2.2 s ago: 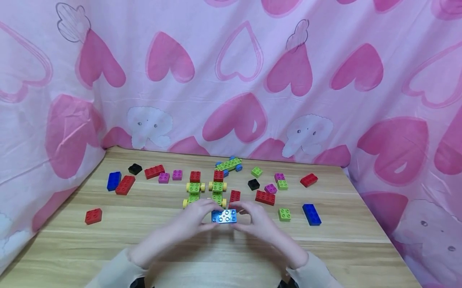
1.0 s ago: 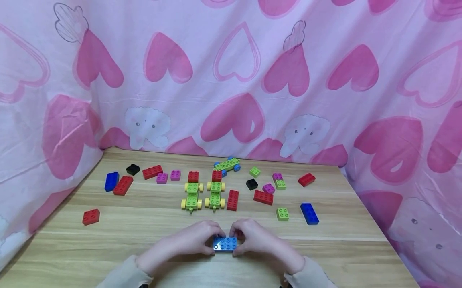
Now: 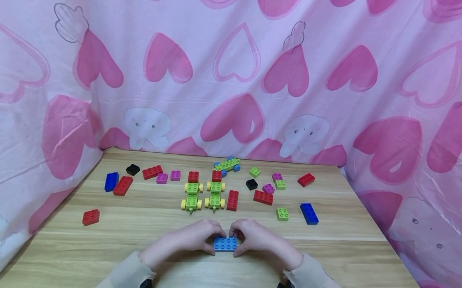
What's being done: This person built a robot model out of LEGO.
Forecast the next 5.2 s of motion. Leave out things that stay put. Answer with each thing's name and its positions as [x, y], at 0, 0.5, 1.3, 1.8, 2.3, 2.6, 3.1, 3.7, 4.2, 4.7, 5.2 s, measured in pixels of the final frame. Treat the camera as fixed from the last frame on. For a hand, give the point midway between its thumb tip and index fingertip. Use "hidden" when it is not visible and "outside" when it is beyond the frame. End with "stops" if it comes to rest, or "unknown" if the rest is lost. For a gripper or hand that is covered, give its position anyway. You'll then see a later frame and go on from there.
red 2x4 brick: [232, 200] [232, 200] [232, 201] [233, 202] [235, 201] [238, 205] [236, 214] [224, 223] [219, 228] [219, 232] [219, 236]
left hand: [221, 249] [221, 249] [221, 248] [221, 248] [221, 249] [221, 249] [221, 232] [220, 226] [220, 232] [218, 238] [218, 242]
right hand: [232, 250] [235, 226] [232, 203] [233, 201] [236, 202] [239, 206] [237, 216] [225, 228] [221, 232] [221, 238] [221, 242]

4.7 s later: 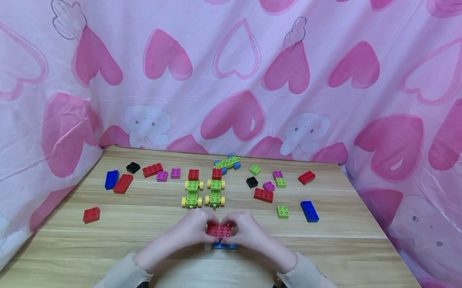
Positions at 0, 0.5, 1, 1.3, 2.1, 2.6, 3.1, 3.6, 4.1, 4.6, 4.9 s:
red 2x4 brick: [219, 230] [219, 234] [218, 239] stops
right hand: [221, 236] [221, 240] [223, 245] stops

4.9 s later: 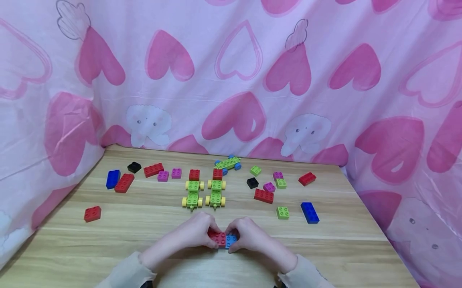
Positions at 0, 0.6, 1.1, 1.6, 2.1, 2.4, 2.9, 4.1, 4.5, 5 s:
right hand: [226, 246] [226, 246] [226, 246] [227, 246] [239, 226] [252, 207] [263, 195] [260, 199] [257, 200] [254, 200]

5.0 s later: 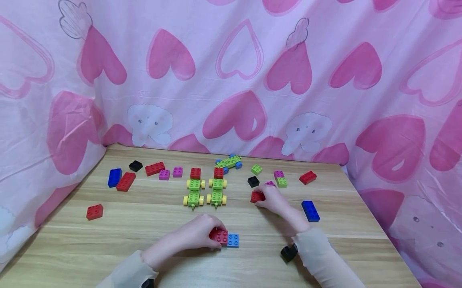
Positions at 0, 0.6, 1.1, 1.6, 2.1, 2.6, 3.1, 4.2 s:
red 2x4 brick: [258, 197] [251, 204] [243, 218] [238, 228] [237, 232] stops
right hand: [255, 199] [246, 207] [238, 223] [234, 233] [233, 237] stops

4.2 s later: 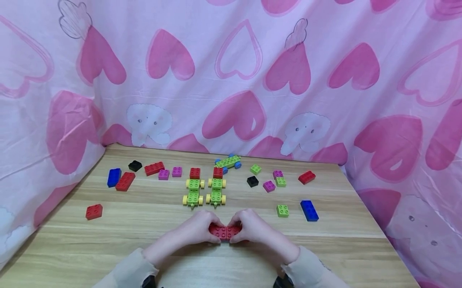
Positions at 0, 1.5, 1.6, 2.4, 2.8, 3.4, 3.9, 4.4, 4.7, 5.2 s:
red 2x4 brick: [217, 232] [211, 232] [211, 232] [210, 229] [211, 221] [215, 213] [219, 211] stops
red 2x4 brick: [234, 231] [230, 232] [230, 232] [228, 229] [229, 223] [233, 214] [238, 211] stops
left hand: [222, 238] [215, 237] [214, 237] [212, 235] [214, 225] [214, 211] [196, 181] [188, 171] [190, 169] [194, 171]
right hand: [229, 238] [225, 239] [224, 239] [219, 236] [219, 228] [222, 218] [226, 214] stops

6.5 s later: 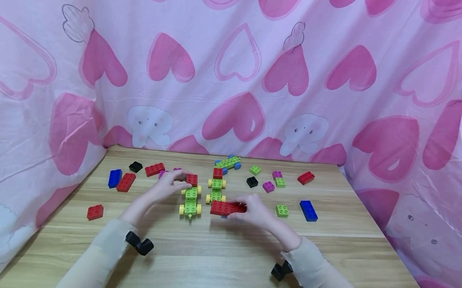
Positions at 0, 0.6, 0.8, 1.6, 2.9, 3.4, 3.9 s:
red 2x4 brick: [221, 208] [222, 199] [221, 198] [214, 212] stops
red 2x4 brick: [239, 209] [242, 201] [241, 200] [234, 211] [232, 212] stops
green car base with yellow wheels and red brick: [191, 198] [199, 214] [202, 221] [208, 236] stops
left hand: [190, 181] [199, 197] [202, 205] [208, 221] [210, 220] stops
right hand: [227, 211] [228, 202] [227, 201] [221, 214] [219, 216] [219, 217] [214, 216]

